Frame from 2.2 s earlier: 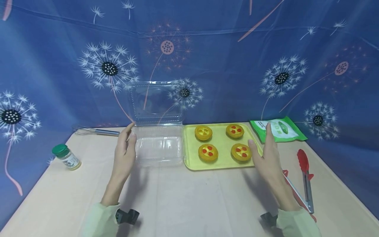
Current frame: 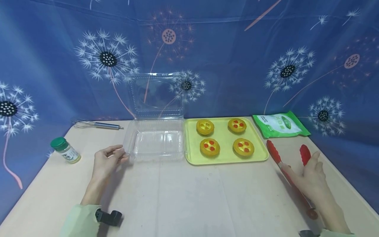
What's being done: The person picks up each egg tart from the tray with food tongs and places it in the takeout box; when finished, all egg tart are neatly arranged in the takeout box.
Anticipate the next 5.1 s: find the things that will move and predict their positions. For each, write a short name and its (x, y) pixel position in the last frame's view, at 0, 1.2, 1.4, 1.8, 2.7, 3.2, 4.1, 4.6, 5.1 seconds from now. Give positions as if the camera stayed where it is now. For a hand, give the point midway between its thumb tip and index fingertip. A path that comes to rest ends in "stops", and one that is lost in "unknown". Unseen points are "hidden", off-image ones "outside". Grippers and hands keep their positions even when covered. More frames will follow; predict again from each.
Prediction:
red-tipped metal food tongs: (295, 168) (299, 173) (299, 172) (296, 154) (265, 140) (263, 139) (256, 134) (243, 134) (222, 137)
egg tart with red fruit topping: (237, 126) (237, 126) (237, 126) (237, 126) (237, 126) (238, 126) (227, 119) (209, 117) (188, 123)
right hand: (307, 161) (303, 188) (305, 186) (297, 164) (268, 147) (266, 144) (256, 141) (242, 141) (221, 145)

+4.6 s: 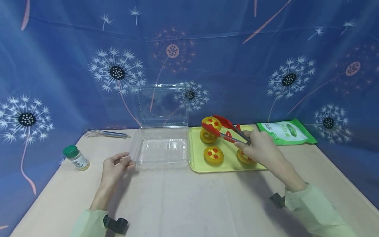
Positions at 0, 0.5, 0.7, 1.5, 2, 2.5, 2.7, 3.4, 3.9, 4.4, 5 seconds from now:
red-tipped metal food tongs: (236, 136) (216, 141) (207, 143) (175, 151) (171, 153) (171, 153) (171, 151) (196, 140) (246, 139) (272, 153) (280, 165)
egg tart with red fruit topping: (211, 124) (191, 130) (183, 134) (152, 148) (148, 153) stops
right hand: (243, 147) (223, 151) (213, 151) (181, 161) (177, 161) (178, 160) (180, 159) (204, 144) (254, 143) (282, 156) (289, 169)

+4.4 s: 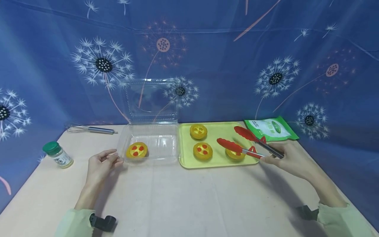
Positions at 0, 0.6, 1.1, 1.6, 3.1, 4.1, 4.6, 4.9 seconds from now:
red-tipped metal food tongs: (259, 149) (266, 160) (263, 162) (261, 157) (207, 142) (176, 144) (171, 144) (170, 144)
egg tart with red fruit topping: (235, 151) (235, 151) (236, 151) (233, 143) (183, 132) (157, 138) (153, 140) (153, 140)
right hand: (268, 152) (274, 164) (273, 166) (269, 161) (217, 147) (182, 153) (176, 155) (174, 155)

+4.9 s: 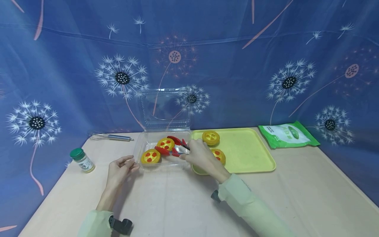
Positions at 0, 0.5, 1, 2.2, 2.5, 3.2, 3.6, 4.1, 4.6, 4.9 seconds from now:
red-tipped metal food tongs: (182, 149) (185, 149) (189, 150) (202, 150) (218, 143) (234, 144) (231, 144) (230, 144) (231, 141) (226, 141)
egg tart with yellow fruit topping: (211, 138) (211, 138) (211, 138) (211, 138) (211, 138) (211, 138) (211, 138) (209, 138) (209, 132) (202, 131)
right hand: (186, 160) (192, 159) (193, 158) (207, 153) (225, 149) (240, 151) (236, 149) (235, 149) (237, 146) (233, 146)

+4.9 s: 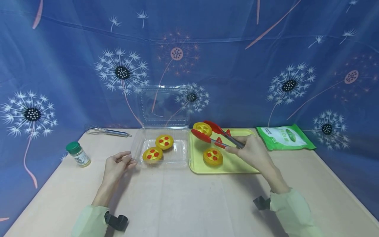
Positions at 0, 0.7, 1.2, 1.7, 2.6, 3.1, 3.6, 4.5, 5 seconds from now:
red-tipped metal food tongs: (226, 141) (202, 148) (194, 148) (194, 147) (192, 145) (193, 144) (211, 146) (237, 163) (239, 166)
egg tart with yellow fruit topping: (202, 130) (179, 141) (173, 143) (173, 145) (178, 141) stops
right hand: (232, 146) (208, 153) (200, 155) (201, 155) (198, 154) (200, 148) (219, 149) (245, 165) (246, 169)

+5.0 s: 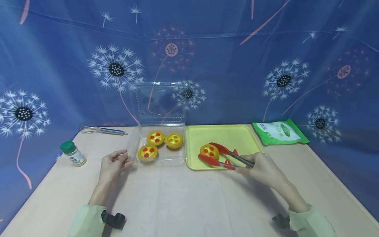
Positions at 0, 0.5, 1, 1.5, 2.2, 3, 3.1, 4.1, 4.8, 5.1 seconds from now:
red-tipped metal food tongs: (235, 162) (236, 157) (222, 151) (200, 148) (192, 146) (191, 145) (191, 145) (207, 141) (263, 151) (289, 160)
egg tart with red fruit topping: (209, 153) (211, 147) (194, 140) (173, 143) (169, 145) (168, 147) stops
right hand: (241, 165) (244, 161) (229, 154) (205, 152) (197, 151) (197, 147) (198, 147) (215, 143) (273, 152) (303, 162)

